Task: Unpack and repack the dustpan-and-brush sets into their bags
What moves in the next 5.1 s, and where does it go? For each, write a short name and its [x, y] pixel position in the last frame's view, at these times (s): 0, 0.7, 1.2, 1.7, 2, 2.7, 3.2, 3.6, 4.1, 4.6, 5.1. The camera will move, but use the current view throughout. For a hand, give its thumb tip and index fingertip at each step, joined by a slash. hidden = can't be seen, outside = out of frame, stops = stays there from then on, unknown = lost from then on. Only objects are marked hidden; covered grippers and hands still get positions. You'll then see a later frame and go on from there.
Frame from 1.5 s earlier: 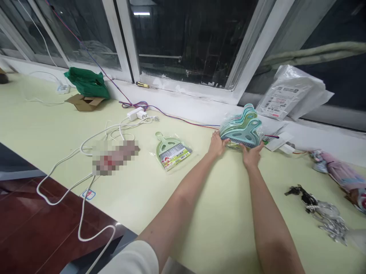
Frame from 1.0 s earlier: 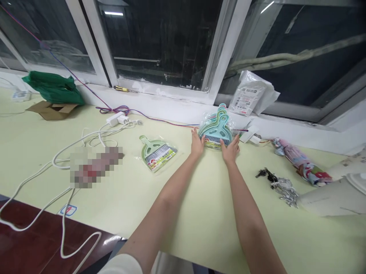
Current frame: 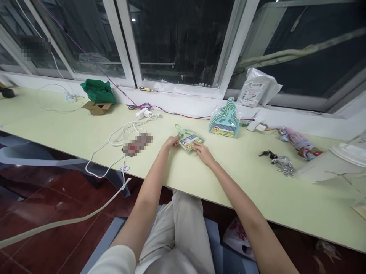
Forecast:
green dustpan: [188, 139] [203, 133] [208, 136] [209, 135] [202, 138] [215, 144] [205, 134] [191, 147] [191, 147] [218, 154] [216, 152]
green brush with grey bristles: [188, 138] [203, 133] [208, 136] [209, 134] [202, 138] [210, 147] [210, 146] [224, 157] [225, 158] [215, 157] [216, 154]
yellow-green label card: [193, 143] [209, 142] [212, 141] [215, 139] [238, 142] [250, 147] stops
clear plastic bag: [187, 139] [200, 133] [186, 129] [169, 124] stops
left hand: [181, 136]/[178, 137] [193, 136]/[192, 131] [178, 125]/[178, 125] [192, 125]/[193, 125] [192, 132]/[194, 133] [208, 137]/[212, 134] [196, 135]/[201, 128] [183, 137]/[181, 138] [183, 138]/[180, 139] [205, 149]/[206, 152] [200, 144]/[207, 137]
right hand: [194, 149]/[189, 145] [210, 143]/[212, 143] [214, 143]/[217, 140] [214, 143]/[217, 140] [239, 144]/[238, 144] [214, 139]/[217, 141] [216, 139]/[218, 141] [223, 150]/[226, 151] [222, 152]/[225, 150] [211, 148]/[212, 149] [211, 147]/[211, 146]

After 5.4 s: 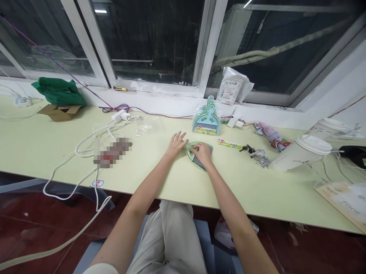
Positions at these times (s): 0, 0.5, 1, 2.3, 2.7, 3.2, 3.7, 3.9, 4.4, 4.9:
green dustpan: [198, 153] [198, 152] [191, 142] [184, 137] [190, 140] [194, 141] [194, 140] [193, 142] [194, 145] [194, 145]
green brush with grey bristles: [198, 155] [198, 154] [192, 143] [185, 137] [190, 140] [194, 141] [194, 140] [193, 142] [194, 145] [194, 145]
yellow-green label card: [230, 145] [230, 145] [230, 145] [190, 141] [194, 144] [196, 143] [196, 143] [196, 144] [199, 147] [198, 147]
clear plastic bag: [149, 127] [149, 127] [149, 127] [149, 127] [149, 127] [151, 130] [157, 130] [164, 135] [170, 137] [168, 133]
left hand: [182, 146]/[188, 142] [186, 147]/[190, 140] [187, 142]/[185, 139] [186, 145]/[182, 137] [189, 148]/[186, 137] [164, 139]/[164, 136] [166, 136]/[167, 137] [172, 139]/[171, 138] [169, 144]/[171, 143] [165, 141]/[167, 142]
right hand: [192, 149]/[192, 149] [193, 150]/[193, 149] [220, 143]/[222, 140] [190, 146]/[187, 144] [195, 144]/[198, 140] [197, 145]/[201, 143] [197, 144]/[201, 142] [197, 145]/[200, 143] stops

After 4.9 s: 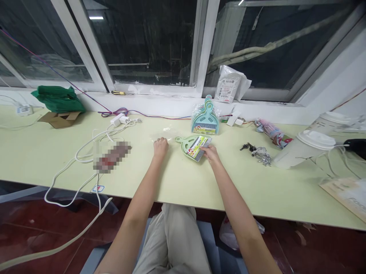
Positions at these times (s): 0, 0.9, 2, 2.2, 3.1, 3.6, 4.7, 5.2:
green dustpan: [194, 146] [191, 137] [196, 135] [195, 135] [196, 133] [197, 133] [187, 142] [184, 149]
green brush with grey bristles: [194, 146] [191, 137] [196, 135] [195, 135] [196, 133] [197, 133] [187, 142] [184, 149]
yellow-green label card: [197, 148] [194, 142] [200, 139] [199, 138] [200, 138] [199, 137] [191, 144] [190, 150]
clear plastic bag: [167, 135] [179, 133] [187, 130] [186, 131] [185, 129] [186, 128] [169, 139] [178, 135]
left hand: [164, 144]/[166, 145] [186, 141]/[185, 136] [191, 142]/[194, 142] [190, 141]/[194, 141] [194, 143]/[186, 134] [192, 141]/[185, 131] [171, 123]/[182, 118] unknown
right hand: [199, 148]/[201, 146] [196, 143]/[198, 142] [202, 138]/[205, 138] [201, 138]/[204, 137] [203, 139]/[204, 138] [203, 138]/[206, 135] [196, 143]/[197, 139] [195, 147]/[194, 142]

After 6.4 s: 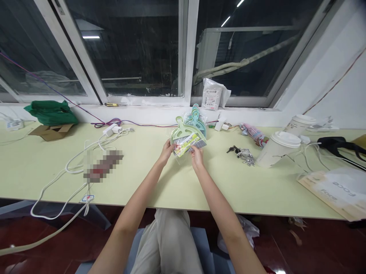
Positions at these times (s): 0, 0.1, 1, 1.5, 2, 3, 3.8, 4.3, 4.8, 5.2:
green dustpan: [186, 139] [185, 139] [180, 138] [165, 143] [160, 152] [159, 152] [160, 151] stops
green brush with grey bristles: [186, 139] [185, 139] [180, 138] [165, 143] [160, 152] [159, 152] [160, 151] stops
yellow-green label card: [187, 145] [185, 145] [183, 145] [167, 147] [162, 156] stops
clear plastic bag: [185, 139] [184, 139] [179, 141] [165, 144] [160, 153] [159, 152] [160, 152] stops
left hand: [177, 142]/[176, 140] [176, 143]/[174, 141] [176, 146]/[172, 143] [162, 150]/[159, 147] [155, 157]/[156, 152] [157, 157]/[151, 154] [157, 158]/[152, 154] [157, 158]/[155, 155] unknown
right hand: [190, 144]/[193, 144] [188, 146]/[191, 144] [183, 147]/[185, 146] [183, 153]/[179, 149] [174, 160]/[173, 161] [169, 163]/[168, 159] [169, 165]/[166, 160] [170, 165]/[164, 160] [174, 163]/[167, 159] [178, 155]/[178, 157]

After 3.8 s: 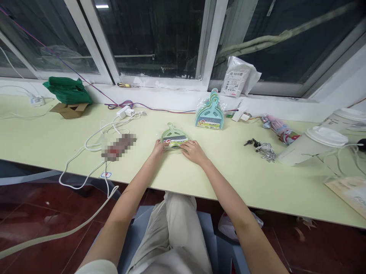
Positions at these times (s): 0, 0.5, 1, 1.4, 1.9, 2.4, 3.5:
green dustpan: [174, 137] [174, 137] [175, 138] [176, 139] [182, 138] [175, 122] [169, 102]
green brush with grey bristles: [174, 137] [174, 137] [175, 138] [176, 139] [182, 138] [175, 122] [169, 102]
yellow-green label card: [175, 142] [176, 142] [175, 143] [177, 143] [183, 144] [175, 130] [169, 108]
clear plastic bag: [174, 138] [174, 137] [175, 139] [176, 140] [182, 139] [175, 123] [169, 103]
right hand: [182, 151]/[179, 147] [183, 152]/[177, 146] [187, 150]/[180, 145] [192, 142]/[191, 144] [194, 142]/[196, 137] [185, 130]/[187, 126] [172, 114]/[170, 111]

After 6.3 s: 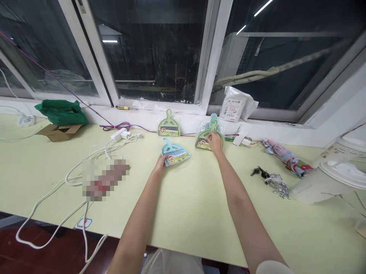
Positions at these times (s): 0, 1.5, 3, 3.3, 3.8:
stack of bagged dustpan sets: [209, 135] [215, 140] stops
blue dustpan: [174, 152] [197, 153] [190, 162] [202, 168] [193, 158]
blue brush with blue-grey bristles: [174, 152] [197, 153] [191, 163] [200, 171] [213, 167]
yellow-green label card: [177, 158] [205, 168] [259, 172] [259, 184] [259, 184]
clear plastic bag: [173, 151] [197, 156] [148, 151] stops
left hand: [169, 155]/[169, 152] [196, 169]/[189, 155] [181, 158]/[184, 161] [196, 169]/[198, 163] [188, 161]/[187, 155]
right hand: [207, 138]/[208, 137] [207, 169]/[208, 167] [246, 161]/[231, 167] [206, 169]/[207, 166] [220, 164]/[219, 166]

